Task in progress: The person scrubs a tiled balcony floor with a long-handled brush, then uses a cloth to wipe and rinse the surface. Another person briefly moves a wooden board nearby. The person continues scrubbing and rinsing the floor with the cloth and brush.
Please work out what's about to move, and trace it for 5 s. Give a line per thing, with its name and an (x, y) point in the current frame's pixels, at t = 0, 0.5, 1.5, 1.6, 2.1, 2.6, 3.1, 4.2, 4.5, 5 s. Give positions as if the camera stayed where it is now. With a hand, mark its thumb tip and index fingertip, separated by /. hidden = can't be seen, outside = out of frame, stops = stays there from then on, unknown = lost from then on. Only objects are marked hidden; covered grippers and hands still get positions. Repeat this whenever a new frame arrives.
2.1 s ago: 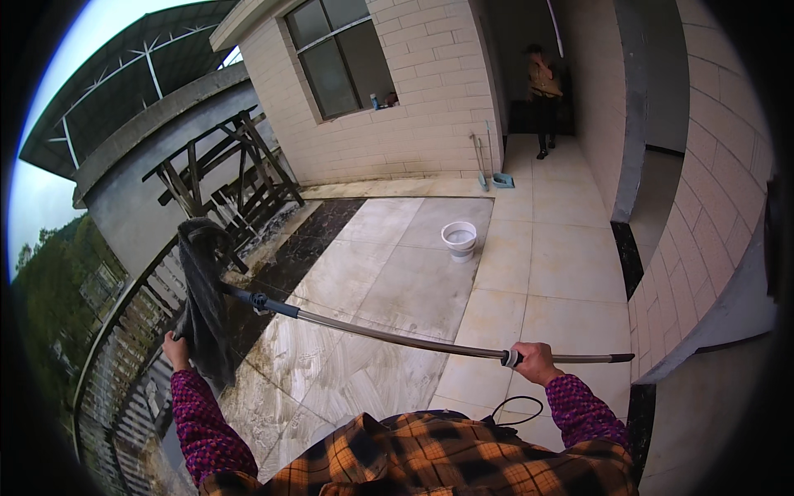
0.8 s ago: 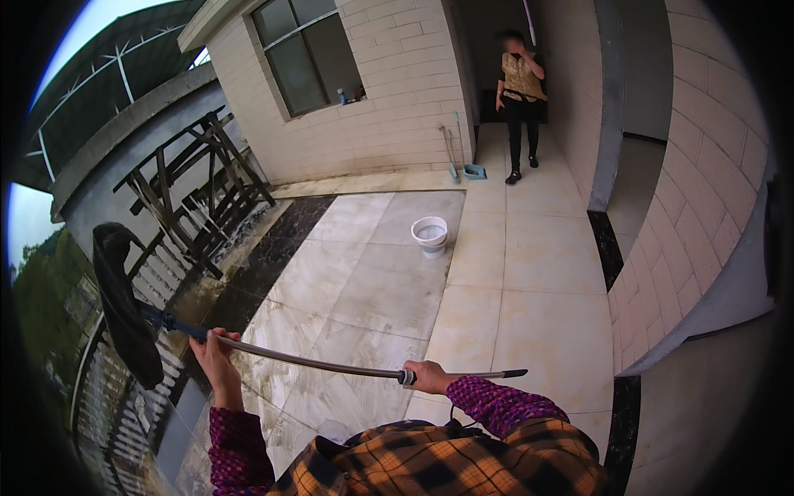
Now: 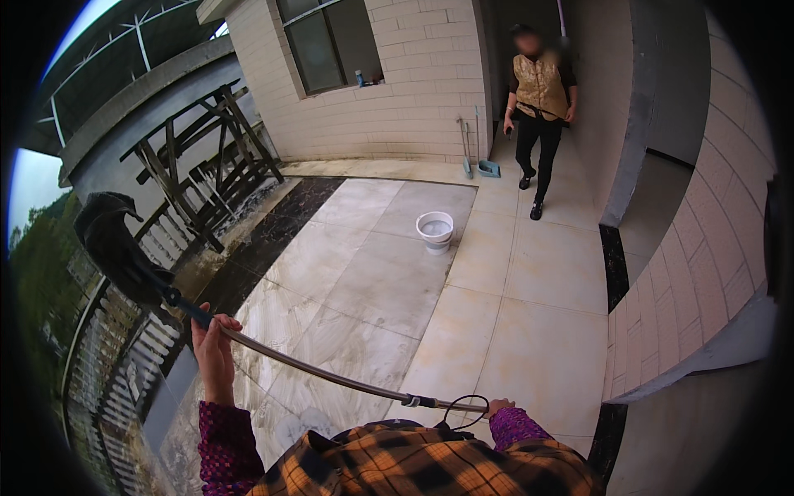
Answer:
long-handled floor brush: (304, 367) (342, 353) (201, 369) (181, 386) (184, 482) hidden hidden hidden hidden hidden
dark gray cloth: (118, 248) (140, 209) (49, 362) hidden hidden hidden hidden hidden hidden hidden
left hand: (213, 318)/(209, 301) (252, 311)/(242, 284) (119, 368)/(118, 371) (111, 393)/(112, 395) outside unknown
right hand: (481, 416)/(486, 412) (494, 426)/(501, 418) (395, 379)/(403, 375) (367, 387)/(376, 381) (327, 441)/(333, 434) outside outside unknown

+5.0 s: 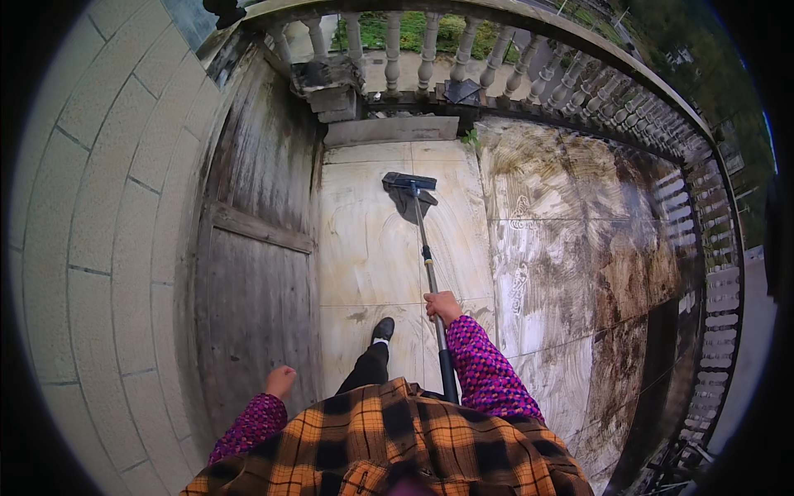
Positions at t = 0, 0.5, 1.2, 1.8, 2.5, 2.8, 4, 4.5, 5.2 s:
long-handled floor brush: (427, 254) (428, 253) (406, 274) (419, 292) (420, 263) (440, 216) (485, 215) (490, 321) (484, 425)
dark gray cloth: (409, 198) (401, 192) (393, 205) (407, 228) (415, 171) (439, 147) (488, 158) (493, 226) (481, 336)
left hand: (293, 372)/(293, 373) (322, 367)/(320, 365) (328, 369)/(326, 364) (392, 340)/(391, 345) (418, 301)/(414, 298) (435, 246)/(432, 243) (477, 245)/(479, 243) (492, 385)/(496, 367) (477, 486)/(482, 478)
right hand: (423, 298)/(426, 304) (433, 292)/(441, 299) (400, 305)/(404, 312) (425, 367)/(427, 367) (434, 381)/(442, 365) (449, 316)/(457, 301) (491, 305)/(497, 292) (491, 450)/(497, 434) outside

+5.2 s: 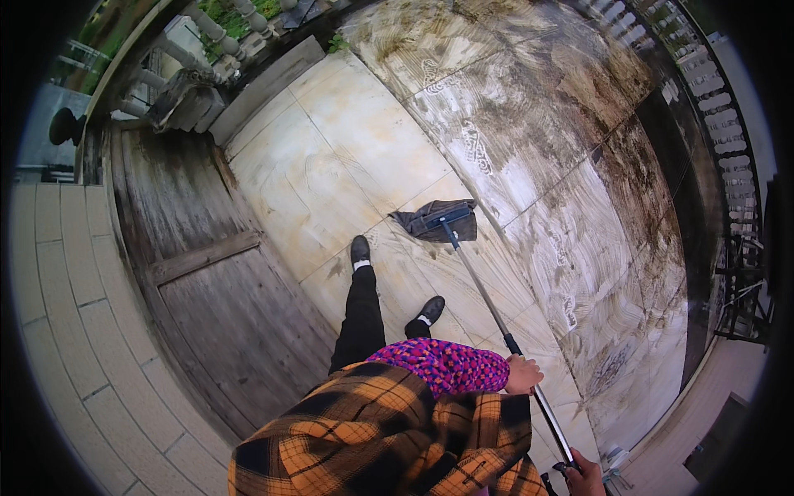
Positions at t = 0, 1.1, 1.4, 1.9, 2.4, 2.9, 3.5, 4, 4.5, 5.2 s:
long-handled floor brush: (499, 320) (300, 189) (389, 273) (439, 327) (283, 222) (259, 228) (389, 362) (438, 417) (415, 401) (457, 451)
dark gray cloth: (437, 222) (234, 131) (289, 204) (359, 265) (223, 182) (197, 194) (284, 326) (346, 384) (333, 367) (392, 434)
left hand: (528, 393)/(530, 382) (336, 219)/(341, 211) (438, 313)/(440, 304) (497, 390)/(497, 381) (320, 242)/(321, 238) (304, 250)/(305, 241) (443, 391)/(454, 372) (489, 428)/(488, 420) (454, 402)/(453, 402) (481, 439)/(482, 436)
right hand: (570, 470)/(570, 456) (381, 283)/(384, 262) (510, 392)/(505, 369) (519, 418)/(524, 397) (356, 313)/(358, 292) (324, 300)/(325, 278) (497, 423)/(490, 408) (544, 491)/(542, 472) (519, 486)/(512, 475) outside

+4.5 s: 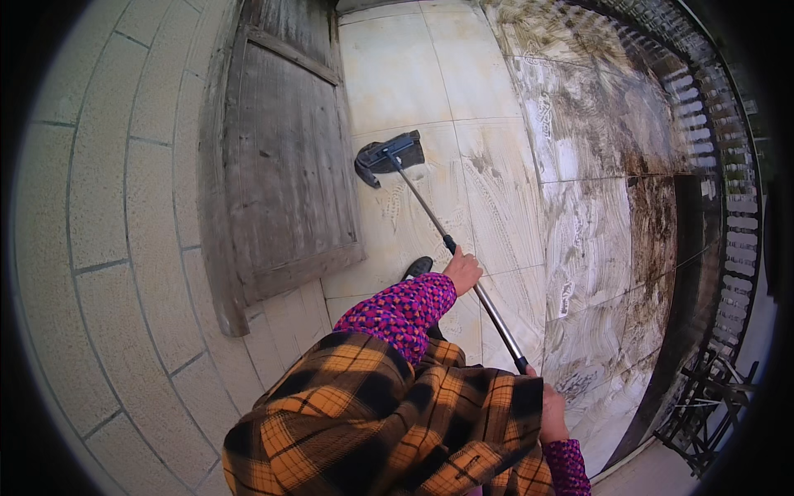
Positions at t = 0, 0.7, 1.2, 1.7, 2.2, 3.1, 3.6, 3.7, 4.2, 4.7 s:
long-handled floor brush: (447, 238) (455, 339) (485, 429) (489, 399) (495, 239) (551, 357) (525, 376) (524, 339) (550, 199) (571, 336)
dark gray cloth: (388, 156) (409, 260) (458, 373) (458, 339) (466, 181) (528, 275) (511, 293) (513, 255) (529, 135) (566, 244)
left hand: (473, 275)/(472, 276) (470, 353)/(471, 352) (490, 444)/(490, 443) (496, 417)/(497, 417) (491, 253)/(492, 246) (557, 395)/(561, 385) (528, 416)/(528, 416) (529, 379)/(528, 378) (550, 236)/(550, 225) (564, 390)/(573, 380)
right hand: (529, 396)/(530, 369) (520, 461)/(522, 441) outside outside/(533, 485) (550, 350)/(552, 330) (582, 463)/(589, 446) (539, 482)/(542, 479) (538, 454)/(545, 437) (578, 305)/(580, 285) (576, 450)/(586, 432)

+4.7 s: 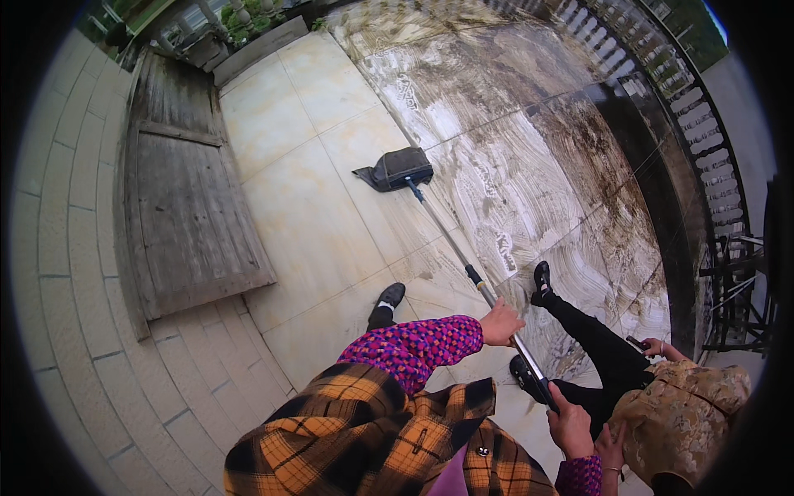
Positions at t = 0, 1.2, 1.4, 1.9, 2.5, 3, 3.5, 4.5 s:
long-handled floor brush: (470, 270) (473, 457) (479, 482) (487, 481) outside outside outside outside
dark gray cloth: (397, 170) (388, 434) (402, 466) (423, 469) outside outside outside outside
left hand: (510, 343)/(518, 327) (527, 418)/(528, 411) (518, 429)/(518, 424) (514, 435)/(519, 429) (353, 439)/(338, 426) (356, 442)/(341, 428) (351, 452)/(337, 440) (358, 450)/(345, 438)
right hand: (551, 415)/(553, 385) outside outside outside outside stops

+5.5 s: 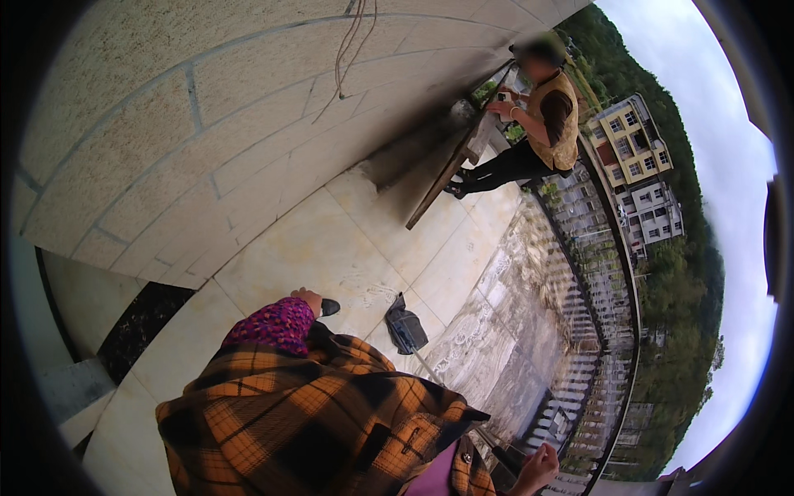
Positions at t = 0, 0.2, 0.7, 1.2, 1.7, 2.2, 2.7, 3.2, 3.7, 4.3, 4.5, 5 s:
long-handled floor brush: (440, 382) (441, 387) (447, 401) (453, 407) (449, 411) (447, 411) (448, 411) (450, 411) (449, 407) (446, 407) stops
dark gray cloth: (404, 327) (410, 328) (426, 333) (435, 337) (437, 340) (439, 340) stops
left hand: (314, 309)/(314, 303) (308, 307)/(306, 301) (319, 296)/(318, 290) (327, 307)/(324, 298) (337, 308)/(336, 300) (343, 308)/(342, 300) (341, 309)/(339, 302) (337, 307)/(339, 298) (334, 316)/(334, 309) (333, 321)/(332, 316) stops
right hand: (544, 447)/(544, 445) (541, 457)/(538, 459) (527, 476)/(524, 476) (523, 482)/(521, 481) (511, 490)/(510, 489) (506, 492)/(505, 491) (507, 491)/(505, 491) (506, 492)/(504, 491) (500, 491)/(500, 489) (492, 495)/(492, 494) outside outside

